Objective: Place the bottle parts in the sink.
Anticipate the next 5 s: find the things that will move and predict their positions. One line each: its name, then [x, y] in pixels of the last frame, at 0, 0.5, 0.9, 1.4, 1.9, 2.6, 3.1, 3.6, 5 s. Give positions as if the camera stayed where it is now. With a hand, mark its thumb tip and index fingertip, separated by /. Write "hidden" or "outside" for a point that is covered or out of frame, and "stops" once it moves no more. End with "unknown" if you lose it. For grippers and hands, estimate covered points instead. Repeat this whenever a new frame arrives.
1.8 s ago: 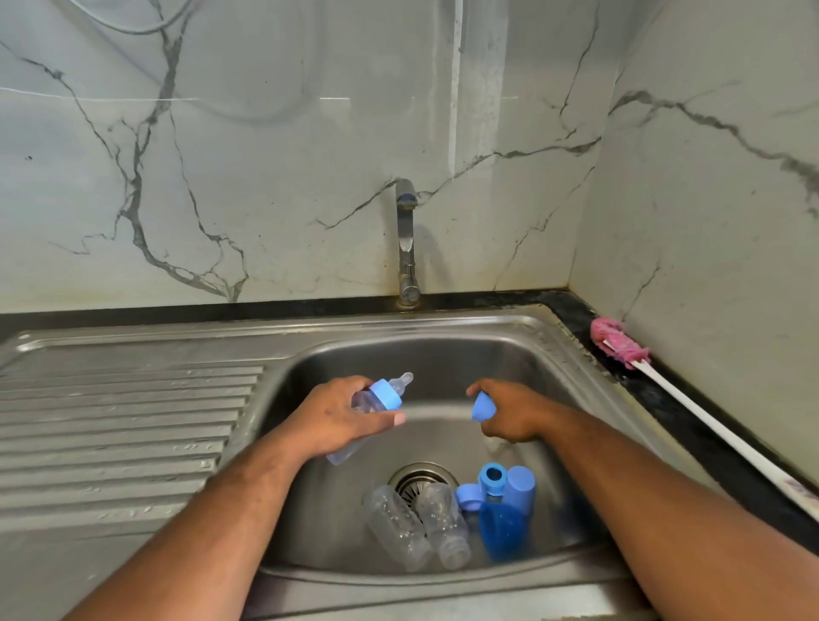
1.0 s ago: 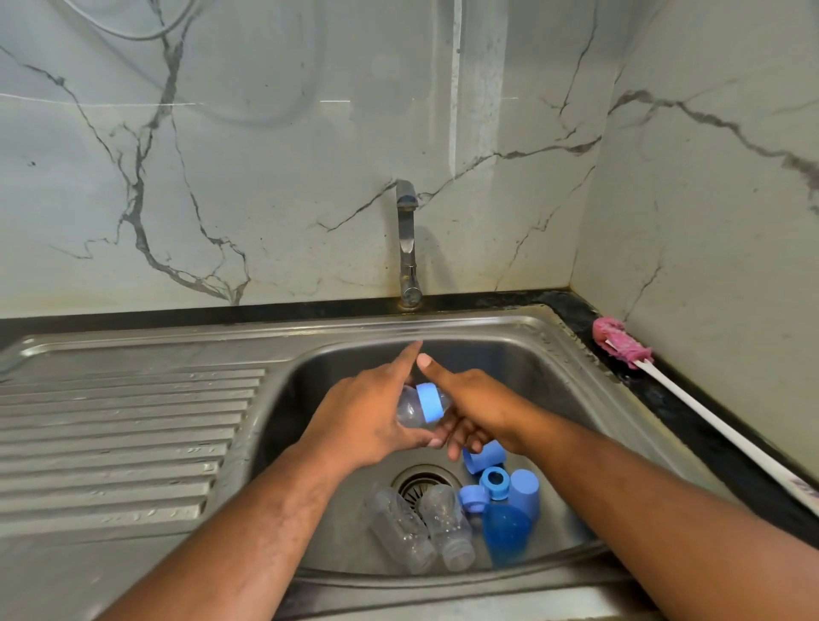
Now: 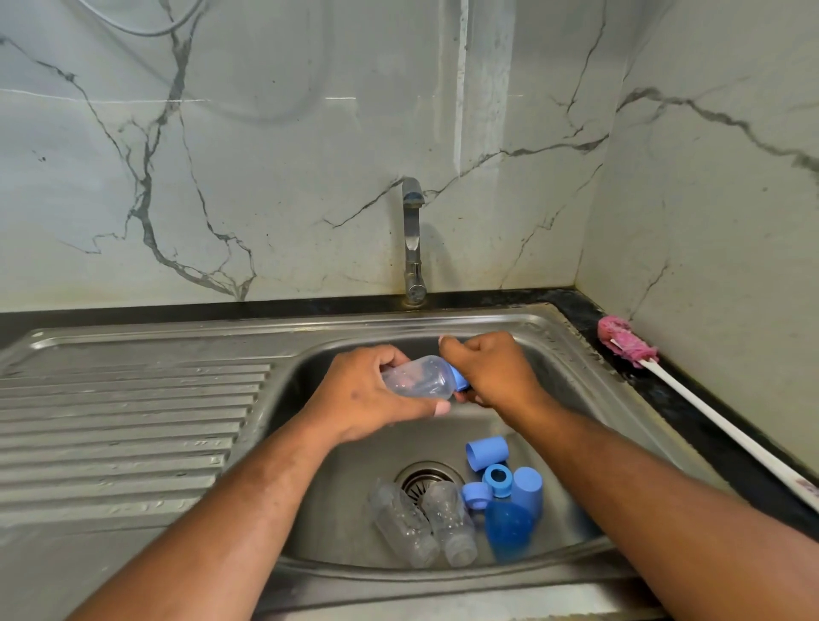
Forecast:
clear baby bottle body: [417, 379] [420, 379] [414, 380] [403, 381] [365, 534] stops
blue screw ring: [459, 378] [465, 376] [459, 377] [451, 377] [443, 386] [418, 399] [419, 395] [413, 386] [369, 491]
clear bottle nipple: hidden hidden hidden hidden [462, 381] [439, 398] hidden hidden [428, 421]
left hand: [448, 409]/[416, 386] [422, 406]/[412, 362] [428, 393]/[407, 360] [397, 352]/[400, 376] [385, 521]/[378, 512] [432, 397]/[427, 414] [420, 400]/[429, 396] [418, 387]/[419, 388] [429, 437]/[414, 419]
right hand: [442, 337]/[452, 373] [445, 341]/[454, 374] [442, 345]/[446, 373] [437, 353]/[440, 360] [426, 405]/[434, 347] [407, 425]/[397, 383] [404, 410]/[406, 397] [398, 406]/[388, 365] [412, 464]/[395, 423]

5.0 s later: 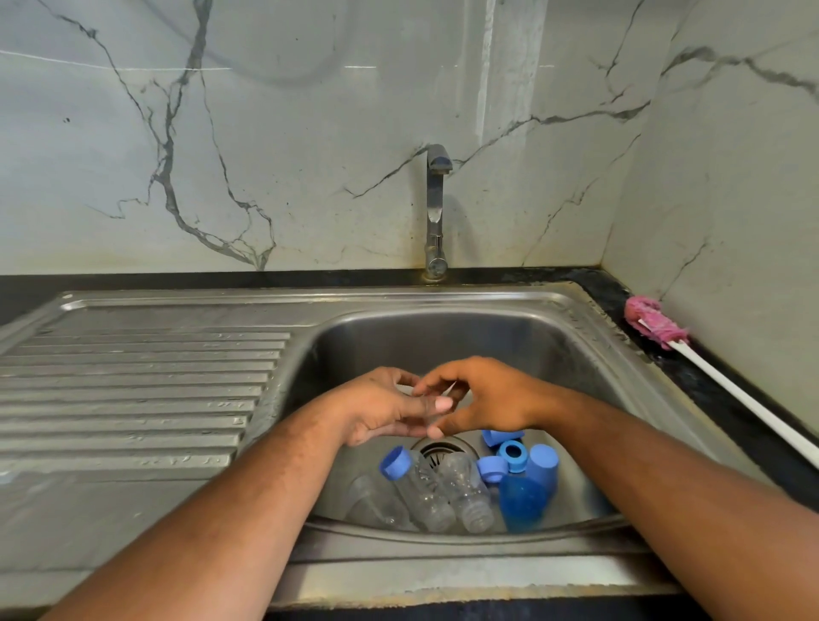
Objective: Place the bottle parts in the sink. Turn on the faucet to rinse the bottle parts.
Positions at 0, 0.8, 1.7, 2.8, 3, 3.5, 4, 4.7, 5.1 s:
clear bottle nipple: [447, 393] [482, 446] hidden hidden hidden hidden hidden hidden hidden
clear baby bottle body: [466, 490] [466, 490] [466, 490] [466, 490] [466, 490] [466, 490] [462, 479] [436, 359] [418, 349]
left hand: [448, 409]/[432, 391] [406, 364]/[402, 360] [434, 238]/[437, 233] [435, 238]/[435, 236] [434, 240]/[434, 236] [404, 362]/[401, 364] [415, 391]/[418, 394] [454, 362]/[446, 361] [441, 368]/[417, 355]
right hand: [430, 434]/[414, 394] [439, 414]/[442, 409] [439, 413]/[438, 403] [439, 416]/[438, 407] [439, 417]/[438, 407] [457, 411]/[459, 406] [495, 517]/[432, 452] [449, 406]/[443, 311] [482, 452]/[468, 395]

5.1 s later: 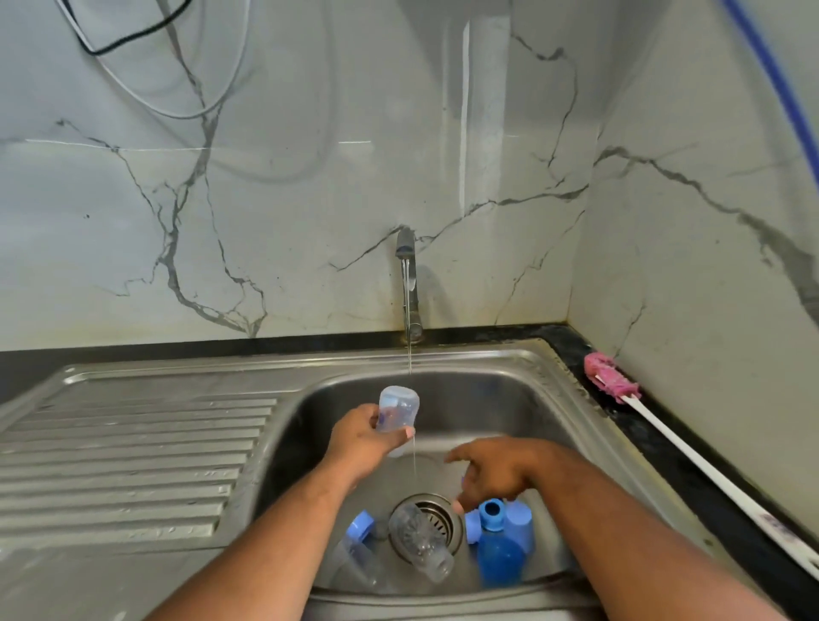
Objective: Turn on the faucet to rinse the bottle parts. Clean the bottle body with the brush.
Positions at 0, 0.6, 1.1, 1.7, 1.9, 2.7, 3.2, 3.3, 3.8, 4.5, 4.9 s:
clear baby bottle body: [397, 410] [411, 369] [404, 366] [406, 367] [402, 365] [387, 423] [395, 415] [388, 422] [392, 415] [387, 408] [393, 405]
pink bottle brush with white handle: [688, 452] [688, 452] [688, 452] [702, 469] [668, 433] [517, 422] [482, 424] [473, 428] [487, 422] [495, 434] [510, 425]
left hand: [414, 429]/[394, 416] [430, 381]/[406, 366] [423, 379]/[401, 361] [423, 380]/[399, 361] [420, 378]/[397, 360] [385, 384]/[415, 402] [387, 369]/[424, 385] [385, 368]/[419, 388] [387, 370]/[419, 386] stops
right hand: [453, 511]/[442, 453] [451, 508]/[443, 467] [489, 418]/[491, 406] [606, 394]/[611, 364] [579, 363]/[569, 329] [409, 400]/[387, 346] [404, 408]/[383, 359] [393, 414]/[374, 370] [404, 399]/[382, 362] [394, 431]/[366, 396] [417, 391]/[399, 352]

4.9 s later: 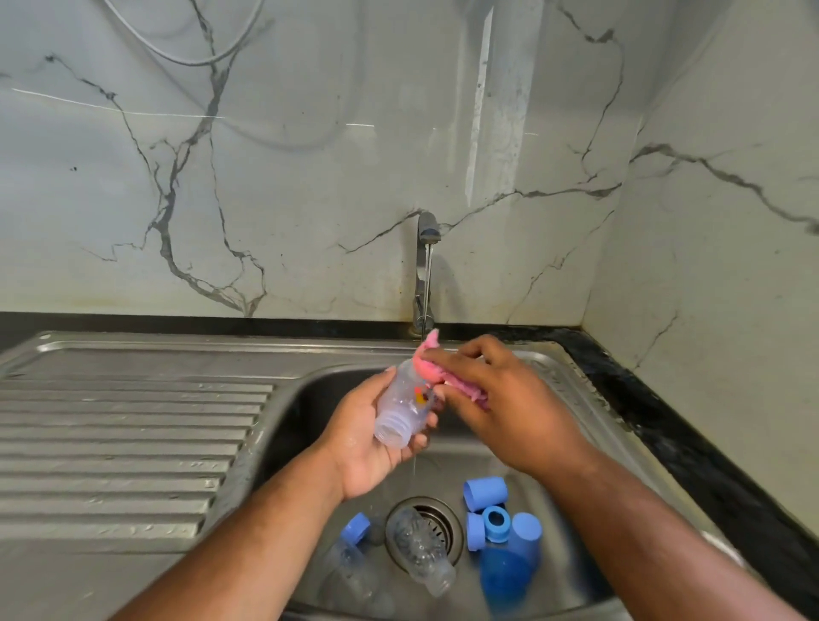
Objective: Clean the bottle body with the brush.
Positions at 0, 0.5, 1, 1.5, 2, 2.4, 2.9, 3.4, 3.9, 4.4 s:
clear baby bottle body: [404, 403] [403, 402] [402, 410] [404, 406] [406, 414] [403, 417] [417, 404] [430, 400] [427, 412] [426, 417]
pink bottle brush with white handle: [550, 439] [547, 437] [545, 454] [555, 443] [572, 427] [562, 449] [602, 431] [595, 442] [567, 447] [557, 449]
left hand: [401, 369]/[438, 389] [399, 371]/[438, 386] [402, 373]/[444, 391] [398, 374]/[436, 388] [401, 375]/[438, 392] [407, 363]/[447, 393] [411, 369]/[444, 386] [455, 431]/[438, 380] [456, 440]/[441, 385] [460, 448]/[443, 392]
right hand: [437, 391]/[421, 346] [421, 420]/[399, 377] [414, 437]/[383, 400] [441, 396]/[416, 360] [440, 393]/[415, 357] [428, 412]/[398, 379] [459, 381]/[438, 347] [465, 386]/[449, 356] [450, 406]/[430, 382] [438, 416]/[415, 390]

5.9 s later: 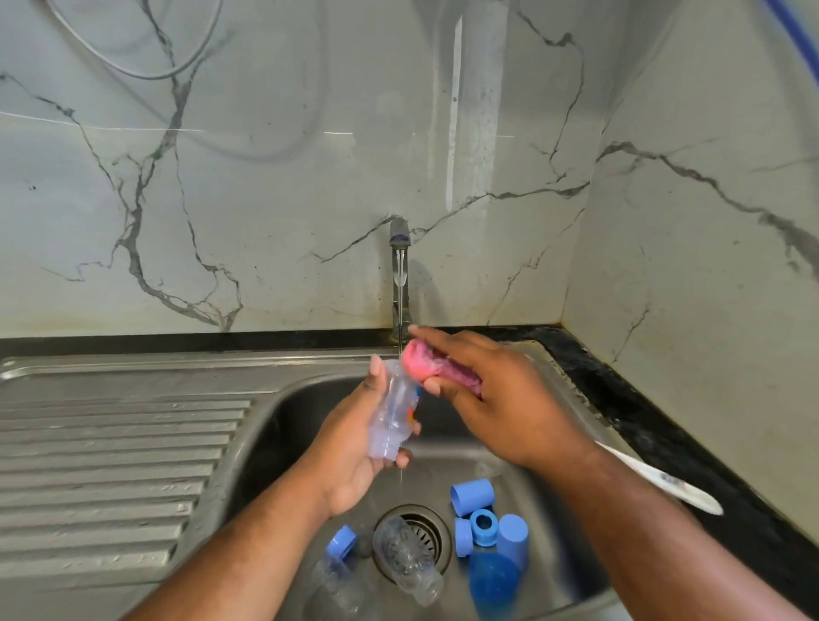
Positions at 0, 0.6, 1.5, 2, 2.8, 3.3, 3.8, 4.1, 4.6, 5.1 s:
clear baby bottle body: [393, 408] [369, 421] [371, 411] [377, 417] [379, 437] [384, 394] [386, 398] [385, 396] [387, 392] [392, 395]
pink bottle brush with white handle: [557, 425] [512, 438] [533, 407] [534, 405] [516, 439] [529, 406] [534, 412] [530, 432] [533, 436] [525, 447]
left hand: [390, 359]/[424, 383] [376, 373]/[407, 401] [379, 375]/[398, 393] [376, 385]/[395, 402] [385, 383]/[403, 431] [376, 358]/[403, 383] [389, 386]/[398, 375] [379, 357]/[412, 393] [390, 395]/[396, 376] [377, 351]/[407, 391]
right hand: [433, 380]/[415, 326] [388, 433]/[361, 404] [414, 408]/[383, 387] [421, 407]/[387, 388] [407, 427]/[383, 391] [431, 382]/[417, 350] [433, 376]/[422, 356] stops

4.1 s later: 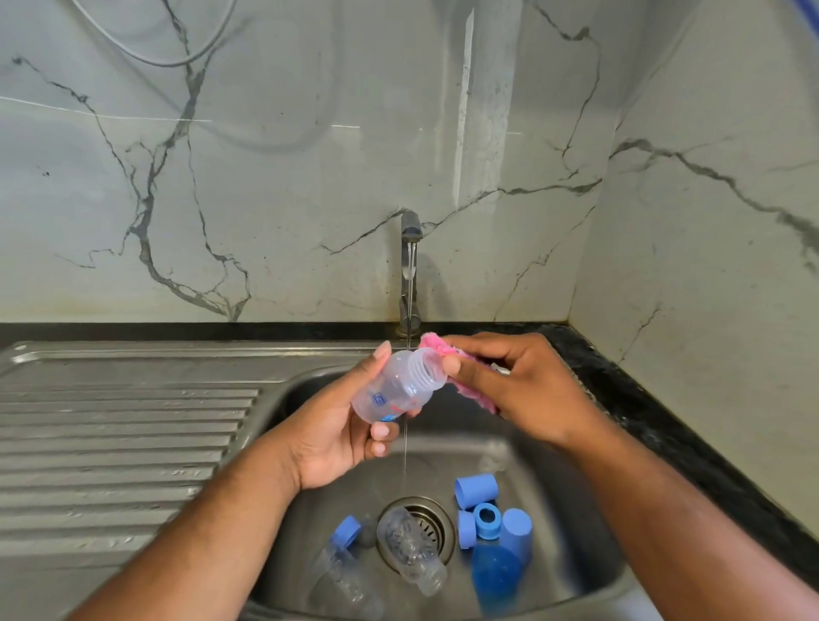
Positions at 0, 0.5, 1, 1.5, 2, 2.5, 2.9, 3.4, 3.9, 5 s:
clear baby bottle body: [395, 387] [398, 383] [402, 387] [418, 417] [417, 430] [407, 438] [367, 401] [379, 400] [375, 410] [378, 404]
pink bottle brush with white handle: [540, 426] [542, 431] [535, 441] [528, 433] [535, 414] [543, 372] [575, 360] [560, 386] [552, 444] [550, 455]
left hand: [391, 348]/[422, 385] [402, 385]/[406, 368] [388, 342]/[416, 383] [412, 378]/[433, 401] [425, 389]/[432, 438] [420, 399]/[419, 462] [375, 371]/[381, 415] [379, 362]/[392, 400] [372, 365]/[382, 401] [386, 360]/[396, 391]
right hand: [449, 362]/[434, 339] [451, 368]/[439, 347] [447, 368]/[437, 344] [447, 372]/[428, 354] [435, 388]/[411, 375] [457, 392]/[417, 390] [461, 394]/[427, 395] [451, 394]/[423, 369] [454, 421]/[415, 373] [432, 441]/[415, 379]

